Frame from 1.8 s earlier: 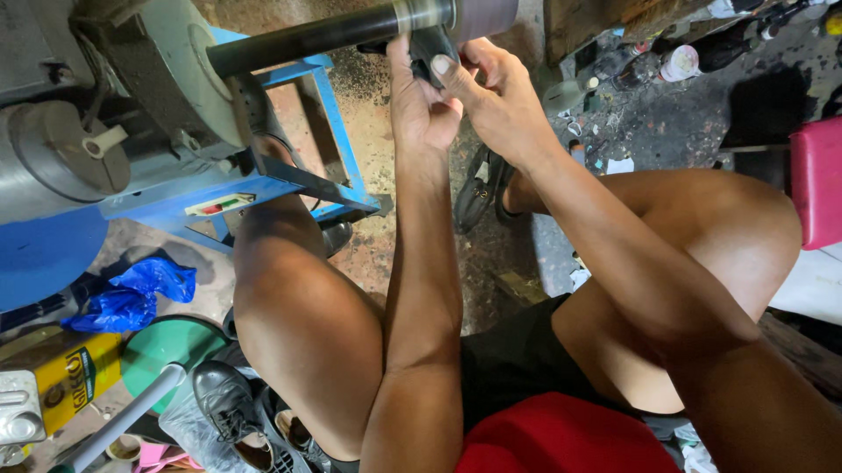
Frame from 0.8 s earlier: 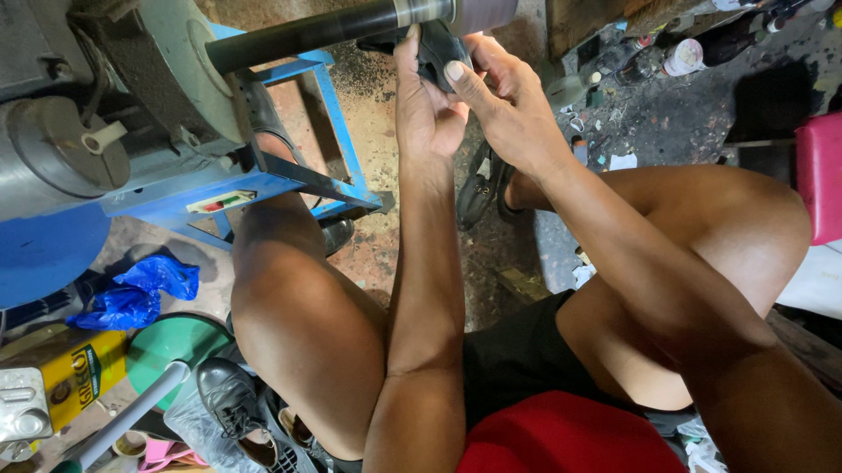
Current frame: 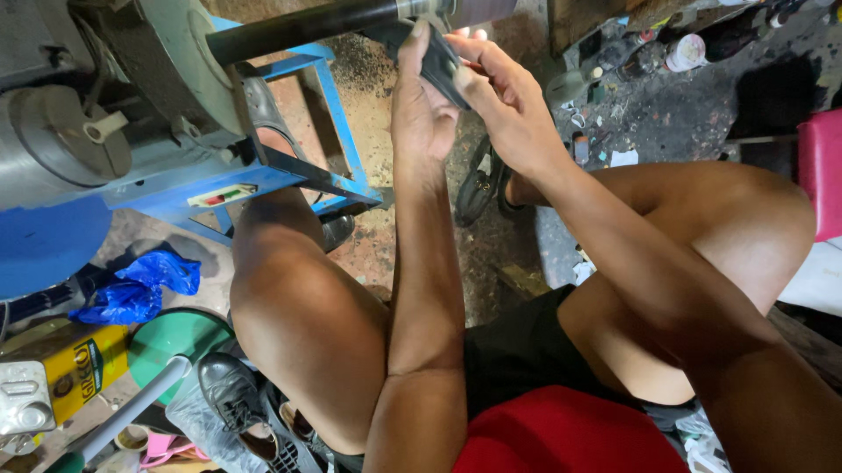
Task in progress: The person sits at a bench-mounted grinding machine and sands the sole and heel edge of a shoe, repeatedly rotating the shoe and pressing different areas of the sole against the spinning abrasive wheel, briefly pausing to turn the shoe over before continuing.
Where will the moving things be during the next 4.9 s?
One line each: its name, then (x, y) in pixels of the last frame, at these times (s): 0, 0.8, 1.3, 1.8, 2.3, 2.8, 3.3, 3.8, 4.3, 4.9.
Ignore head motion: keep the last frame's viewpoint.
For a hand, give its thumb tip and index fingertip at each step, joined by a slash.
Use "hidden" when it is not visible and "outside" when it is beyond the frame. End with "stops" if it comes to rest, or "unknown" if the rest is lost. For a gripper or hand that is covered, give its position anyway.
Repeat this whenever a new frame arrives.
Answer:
black leather shoe: (438, 59) (434, 46) (435, 37) (436, 40) (435, 33) (441, 38) (445, 46) (447, 58) (452, 62) (434, 36)
left hand: (415, 38)/(453, 41) (400, 25)/(429, 26) (397, 10)/(432, 14) (398, 16)/(430, 14) (395, 5)/(422, 4) (403, 12)/(438, 7) (410, 23)/(438, 15) (418, 32)/(447, 33) (425, 38)/(447, 34) (395, 8)/(430, 6)
right hand: (461, 75)/(443, 40) (446, 77)/(438, 36) (446, 55)/(442, 58) (444, 65)/(440, 56) (435, 56)/(441, 58) (442, 63)/(448, 56) (447, 77)/(452, 45) (469, 71)/(457, 48) (476, 49)/(467, 63) (439, 63)/(446, 58)

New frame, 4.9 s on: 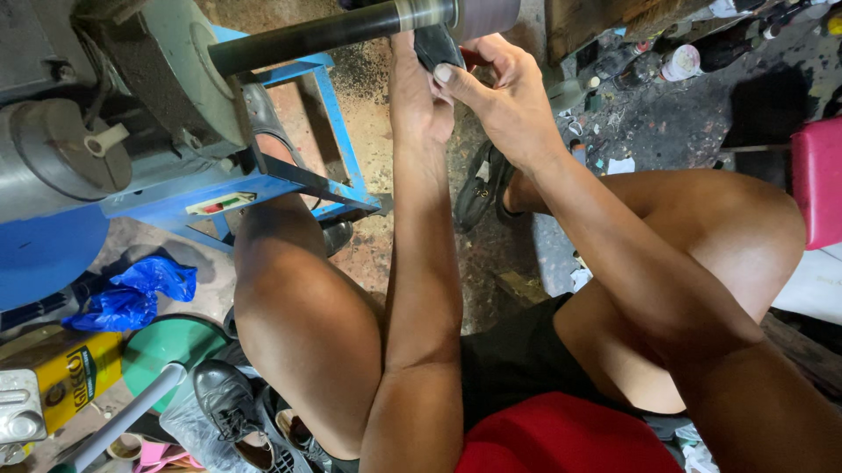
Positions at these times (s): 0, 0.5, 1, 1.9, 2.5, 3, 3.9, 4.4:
black leather shoe: (435, 47) (440, 52) (437, 53) (443, 54) (447, 59) (451, 77) (442, 55) (446, 60)
left hand: (397, 19)/(431, 17) (404, 27)/(432, 25) (405, 28)/(434, 28) (407, 26)/(438, 19) (414, 34)/(442, 30) (424, 49)/(458, 48) (411, 29)/(435, 35) (415, 32)/(439, 40)
right hand: (441, 74)/(447, 69) (442, 79)/(448, 67) (439, 83)/(441, 68) (445, 79)/(451, 67) (448, 94)/(457, 55) (474, 69)/(465, 77) (446, 72)/(447, 60) (450, 75)/(450, 60)

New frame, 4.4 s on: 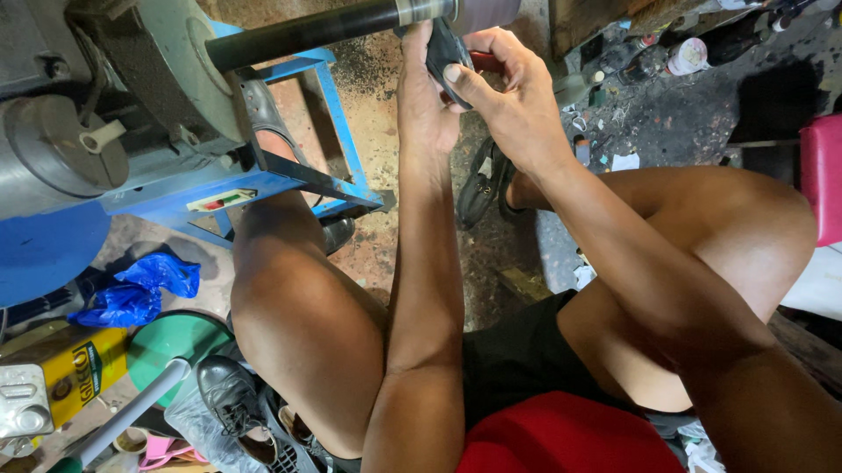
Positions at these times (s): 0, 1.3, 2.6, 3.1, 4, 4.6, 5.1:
black leather shoe: (446, 54) (438, 49) (441, 74) (438, 61) (439, 63) (444, 66) (450, 73)
left hand: (415, 26)/(440, 34) (406, 16)/(438, 17) (410, 38)/(442, 32) (409, 17)/(431, 13) (412, 18)/(432, 15) (413, 26)/(438, 19) (418, 34)/(441, 22)
right hand: (450, 70)/(450, 55) (440, 68)/(451, 53) (452, 79)/(449, 41) (451, 58)/(446, 53) (449, 57)/(450, 58) (455, 61)/(453, 54) (467, 51)/(453, 54)

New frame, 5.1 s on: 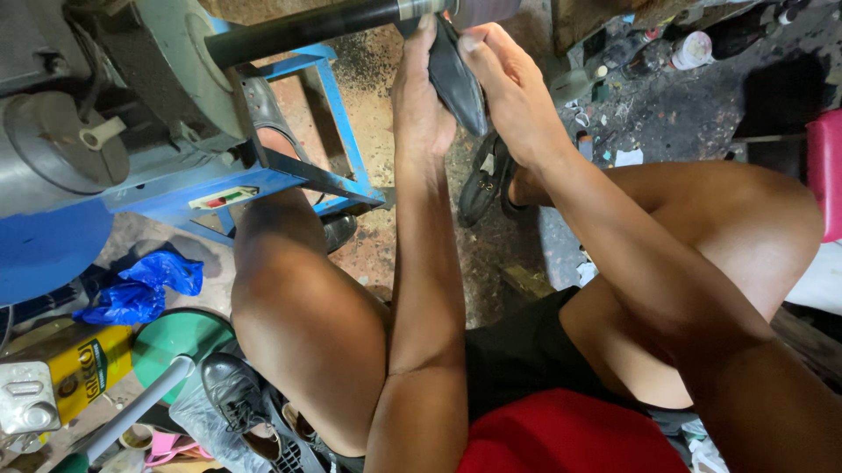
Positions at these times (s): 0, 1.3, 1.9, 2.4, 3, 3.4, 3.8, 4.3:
right hand: (468, 46)/(455, 49) (456, 54)/(460, 45) (463, 65)/(451, 46) (440, 70)/(443, 43) (450, 55)/(450, 28) (453, 61)/(461, 43) (456, 82)/(461, 46) (451, 57)/(462, 41)

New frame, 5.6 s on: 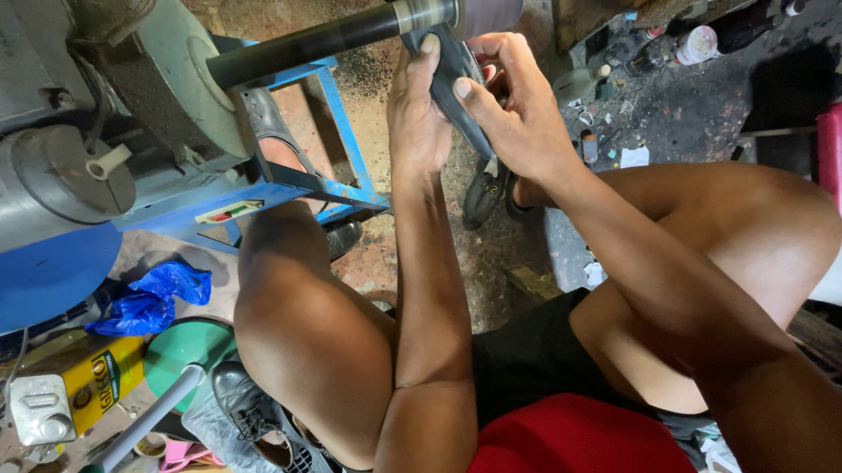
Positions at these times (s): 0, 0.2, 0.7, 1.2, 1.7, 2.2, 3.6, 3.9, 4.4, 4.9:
black leather shoe: (451, 76) (445, 84) (446, 92) (444, 79) (448, 73) (452, 74) (453, 105) (448, 142) (479, 228) (541, 220)
left hand: (423, 47)/(440, 29) (418, 66)/(431, 29) (432, 76)/(432, 34) (412, 51)/(433, 29) (408, 28)/(428, 18) (412, 33)/(429, 8) (431, 60)/(468, 49) (421, 103)/(442, 109) (213, 206)/(241, 188) (447, 219)/(394, 173)
right hand: (461, 86)/(468, 53) (471, 75)/(460, 56) (452, 58)/(458, 64) (440, 97)/(459, 57) (448, 65)/(460, 59) (449, 69)/(465, 60) (450, 122)/(457, 67) (457, 177)/(466, 120) (494, 233)/(482, 205) (596, 211)/(539, 217)

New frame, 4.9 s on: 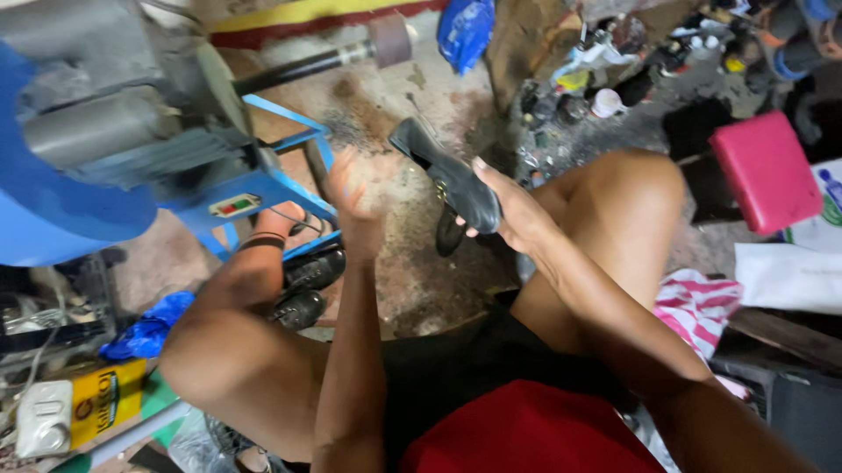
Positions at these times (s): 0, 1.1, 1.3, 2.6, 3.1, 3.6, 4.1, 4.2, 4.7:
black leather shoe: (450, 179) (478, 196) (489, 205) (505, 221) (485, 225) (443, 228) (410, 225) (406, 221) (405, 181)
left hand: (384, 184)/(348, 157) (426, 154)/(507, 133) (428, 146)/(512, 123) (508, 194)/(468, 109) (471, 154)/(452, 121) (354, 159)/(371, 154) (231, 207)/(241, 192) (230, 200)/(247, 193) (348, 157)/(352, 151)
right hand: (480, 163)/(452, 182) (485, 282)/(530, 223) (492, 289)/(541, 238) (522, 294)/(525, 228) (514, 289)/(512, 232) (466, 247)/(447, 237) (423, 233)/(415, 237) (421, 234)/(412, 232) (424, 171)/(412, 179)

